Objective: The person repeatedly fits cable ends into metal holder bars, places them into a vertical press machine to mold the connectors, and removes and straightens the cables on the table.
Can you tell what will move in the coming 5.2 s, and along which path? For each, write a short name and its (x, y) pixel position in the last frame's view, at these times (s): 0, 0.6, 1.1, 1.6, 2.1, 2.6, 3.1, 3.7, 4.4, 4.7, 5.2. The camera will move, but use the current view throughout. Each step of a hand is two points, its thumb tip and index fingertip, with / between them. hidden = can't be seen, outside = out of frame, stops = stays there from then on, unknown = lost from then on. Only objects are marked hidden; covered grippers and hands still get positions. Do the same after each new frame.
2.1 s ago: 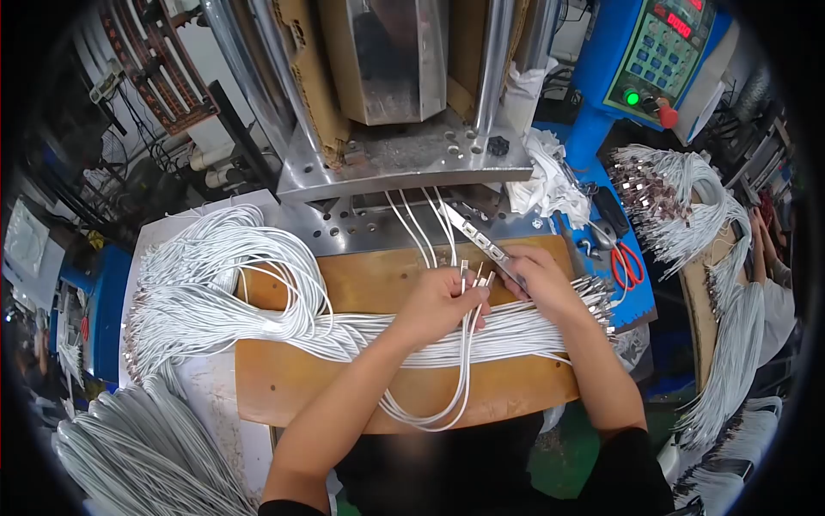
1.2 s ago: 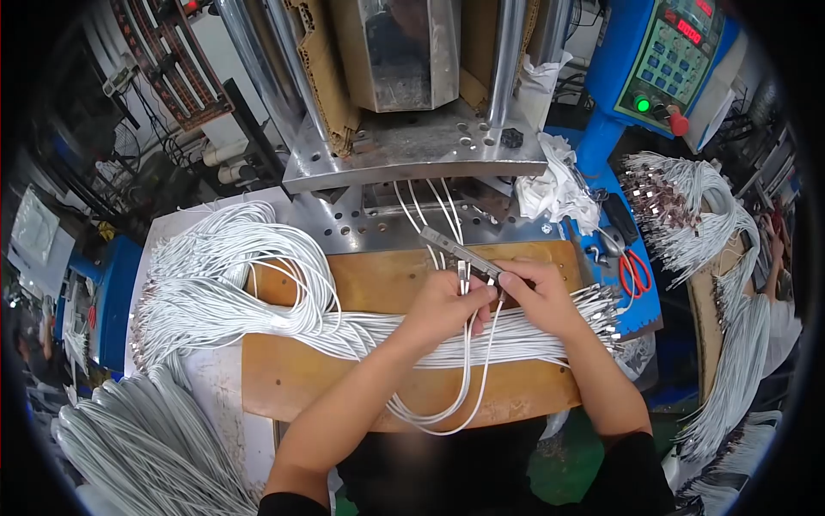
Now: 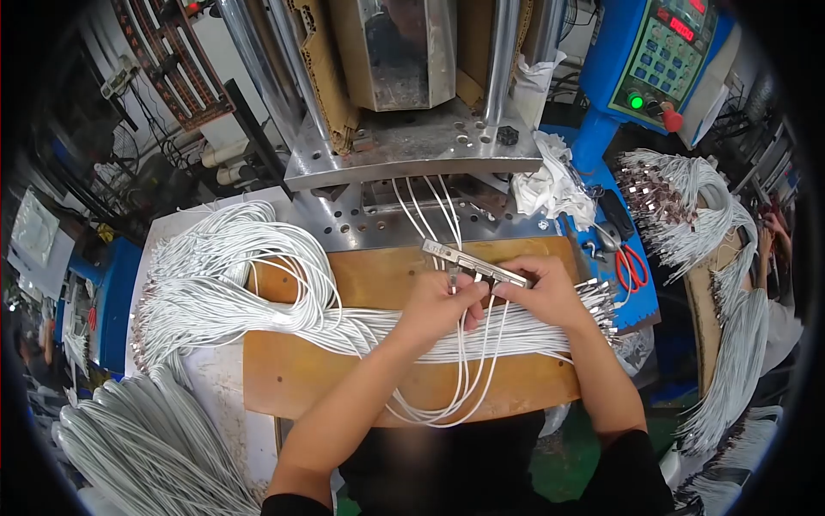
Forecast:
metal holder bar: (476, 263) (477, 270) (514, 283) (514, 283) (514, 283) (509, 275) hidden hidden hidden hidden hidden
metal holder bar: hidden hidden hidden hidden (471, 213) (500, 234) stops
small bunch of white cables: (470, 387) (469, 386) (475, 393) (475, 393) (475, 393) (476, 391) (458, 288) (444, 276) stops
small bunch of white cables: (434, 219) (434, 219) (440, 255) (437, 253) (305, 303) (411, 326) hidden hidden hidden hidden hidden
white plastic molding runner: hidden hidden hidden hidden (479, 217) (489, 243) stops
left hand: (486, 291)/(487, 303) (470, 278)/(470, 300) (403, 219)/(401, 215) (434, 200)/(447, 202) (284, 265)/(315, 285) (404, 271)/(397, 258) (452, 225)/(443, 226) (410, 190)/(404, 173) (393, 192)/(391, 174) (401, 242)/(401, 217) (334, 414)/(310, 381)
right hand: (498, 294)/(495, 277) (501, 288)/(501, 276) (503, 235)/(514, 239) (463, 155)/(468, 136) (490, 224)/(508, 230) (545, 316)/(553, 306) (481, 165)/(480, 154) (443, 181)/(439, 163) (439, 180)/(436, 166) (465, 220)/(454, 196) (528, 402)/(538, 357)

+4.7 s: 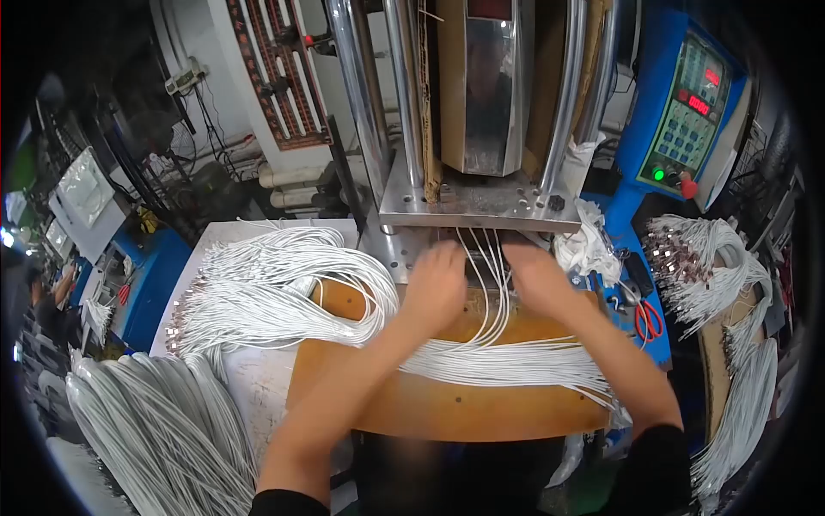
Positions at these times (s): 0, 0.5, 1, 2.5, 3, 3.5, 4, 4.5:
gray earbud case: (630, 292) (630, 292) (630, 292) (630, 292) (630, 292) (630, 292) (641, 284) (607, 355)
left hand: (461, 281)/(463, 260) (376, 423)/(365, 388) (379, 423)/(365, 388) (480, 349)/(475, 346) (474, 354)/(471, 351) (564, 358)/(564, 340) (608, 383)/(615, 362) (606, 350)/(610, 349)
right hand: (515, 268)/(508, 248) (551, 429)/(564, 385) (551, 428)/(566, 385) (574, 353)/(567, 338) (548, 357)/(546, 335) (641, 286)/(648, 283) (639, 292)/(647, 283) (620, 367)/(627, 334)

